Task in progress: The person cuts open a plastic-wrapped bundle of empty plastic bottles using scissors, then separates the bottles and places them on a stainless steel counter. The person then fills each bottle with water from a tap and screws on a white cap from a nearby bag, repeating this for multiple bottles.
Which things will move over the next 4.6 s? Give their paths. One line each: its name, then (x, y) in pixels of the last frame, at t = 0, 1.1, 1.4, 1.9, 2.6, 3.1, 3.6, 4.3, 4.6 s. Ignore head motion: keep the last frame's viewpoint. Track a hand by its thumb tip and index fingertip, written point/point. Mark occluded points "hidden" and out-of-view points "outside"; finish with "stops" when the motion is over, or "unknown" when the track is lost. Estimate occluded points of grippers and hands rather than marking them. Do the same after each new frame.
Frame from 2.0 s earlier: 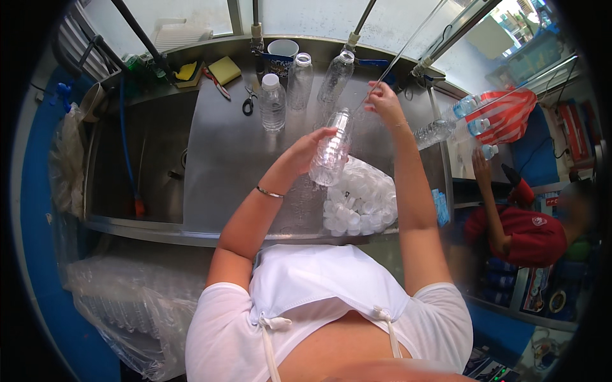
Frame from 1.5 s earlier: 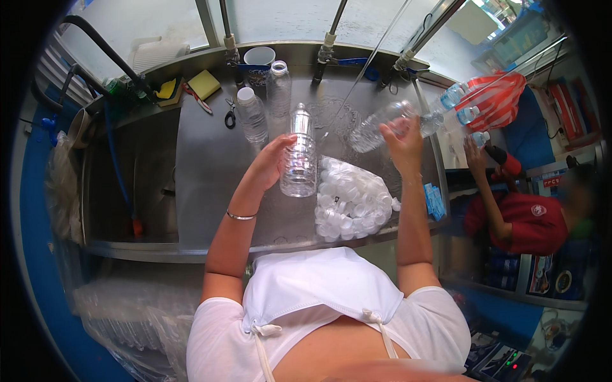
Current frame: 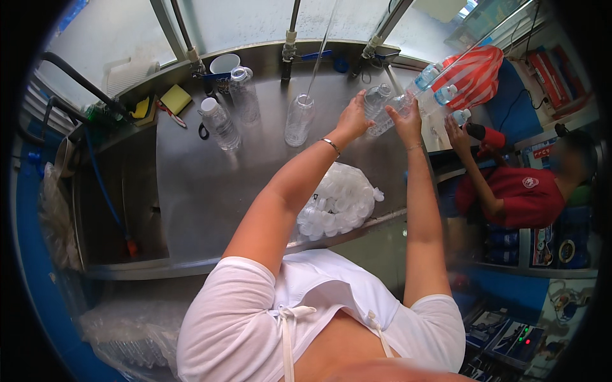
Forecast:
clear plastic bottle: (392, 113) (389, 106) (391, 107) (411, 122) (396, 119) (391, 117) stops
clear plastic bottle: (374, 102) (341, 101) (341, 101) (341, 101) (341, 101) (345, 102) (350, 104) (286, 237) (274, 202)
white bottle cap: hidden hidden (338, 191) (375, 131) (389, 111) (361, 78) (362, 89) (312, 194) (284, 178)
left hand: (372, 122)/(362, 90) (329, 205)/(326, 195) (344, 193)/(340, 183) (370, 128)/(372, 127) (379, 112)/(381, 103) (355, 85)/(357, 66) (357, 129)/(329, 91) (279, 244)/(325, 224) (281, 229)/(270, 199)
right hand: (386, 105)/(410, 90) (388, 100)/(408, 93) (390, 100)/(409, 88) (398, 111)/(380, 118) (392, 113)/(406, 101) (385, 101)/(400, 82) (353, 89)/(356, 75) (333, 173)/(322, 155) (289, 153)/(300, 161)

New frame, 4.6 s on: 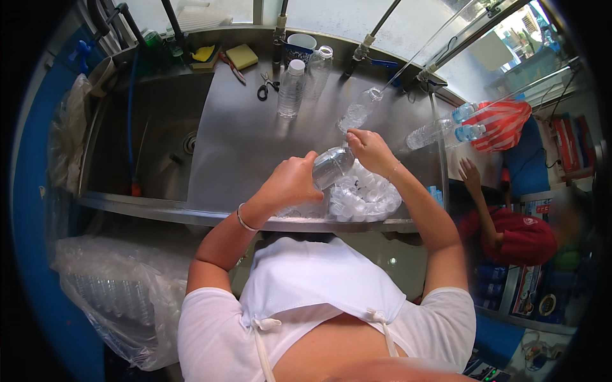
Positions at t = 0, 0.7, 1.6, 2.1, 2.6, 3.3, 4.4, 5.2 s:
clear plastic bottle: (291, 89) (291, 89) (339, 188) (341, 194) (338, 212) (339, 204) (448, 165) (447, 166)
clear plastic bottle: (325, 170) (420, 165) (481, 159) stops
white bottle cap: (353, 146) hidden (477, 157) (477, 157) hidden hidden hidden hidden
left hand: (321, 198)/(316, 169) (335, 125)/(307, 92) (340, 204)/(351, 177) (343, 204)/(363, 189) (322, 212)/(362, 216) (346, 220)/(354, 198) (344, 213)/(343, 193) (334, 225)/(336, 209)
right hand: (349, 132)/(354, 143) (457, 147)/(459, 153) (374, 131)/(357, 116) (395, 134)/(369, 124) (392, 164)/(375, 144) (378, 145)/(373, 152) (460, 150)/(472, 147) (372, 192)/(369, 187)

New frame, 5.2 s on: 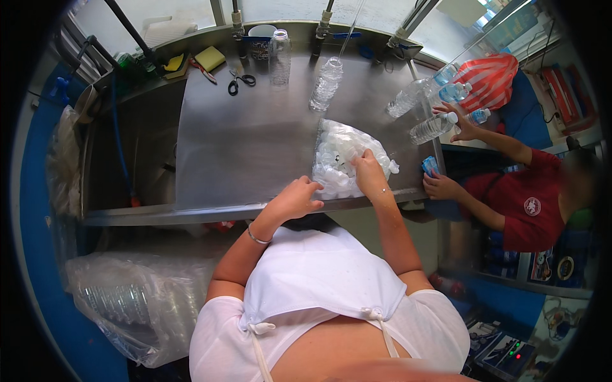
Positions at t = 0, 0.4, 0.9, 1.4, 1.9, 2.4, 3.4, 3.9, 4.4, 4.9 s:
clear plastic bottle: (279, 58) (279, 58) (279, 58) (279, 58) (279, 58) (279, 58) (279, 58) (320, 79) (328, 73) (327, 74)
clear plastic bottle: (326, 84) (326, 84) (328, 80) (329, 79) (314, 73) (316, 73) (290, 89) (258, 84) (263, 83) (264, 84)
white bottle cap: hidden (353, 164) (363, 158) (360, 135) (325, 98) (332, 93) (293, 76) (265, 78) (271, 73) (273, 72)
left hand: (321, 205)/(321, 189) (309, 192)/(310, 179) (332, 106)/(313, 72) (332, 103)/(317, 79) (319, 104)/(302, 85) (317, 104)/(302, 80) (304, 113)/(285, 90) (280, 104)/(256, 88) (283, 102)/(258, 85) (283, 103)/(260, 85)
right hand: (357, 167)/(353, 163) (354, 165)/(351, 162) (359, 160)/(358, 155) (359, 132)/(354, 128) (324, 97)/(320, 92) (336, 94)/(328, 86) (294, 78)/(293, 59) (312, 78)/(328, 56) (326, 76)/(342, 56) (326, 74)/(346, 55)

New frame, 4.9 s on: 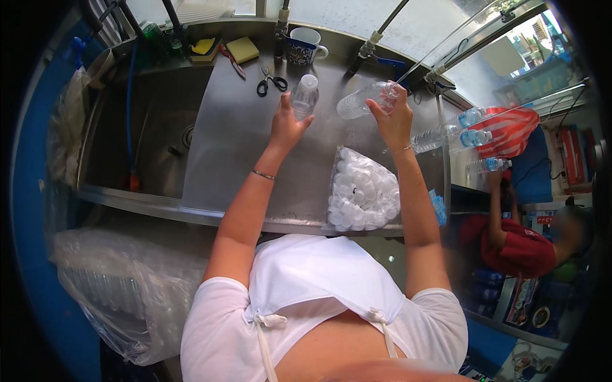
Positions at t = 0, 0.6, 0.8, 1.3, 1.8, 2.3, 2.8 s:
clear plastic bottle: (366, 101) (399, 128) (405, 133) (362, 113) stops
clear plastic bottle: (303, 98) (303, 98) (303, 98) (305, 100) (336, 173) (329, 210) (344, 236)
white bottle cap: (309, 82) (308, 83) (308, 83) (313, 82) (369, 118) (366, 159) (402, 196)
left hand: (312, 117)/(293, 93) (313, 117)/(292, 93) (313, 116)/(292, 93) (314, 123)/(298, 99) (339, 198)/(343, 168) (322, 229)/(344, 206) (322, 242)/(361, 241)
right hand: (365, 101)/(389, 85) (387, 116)/(359, 123) (398, 108)/(371, 112) (358, 105)/(389, 91) (386, 126)/(373, 111) (385, 162)/(366, 149) (409, 199)/(391, 185)

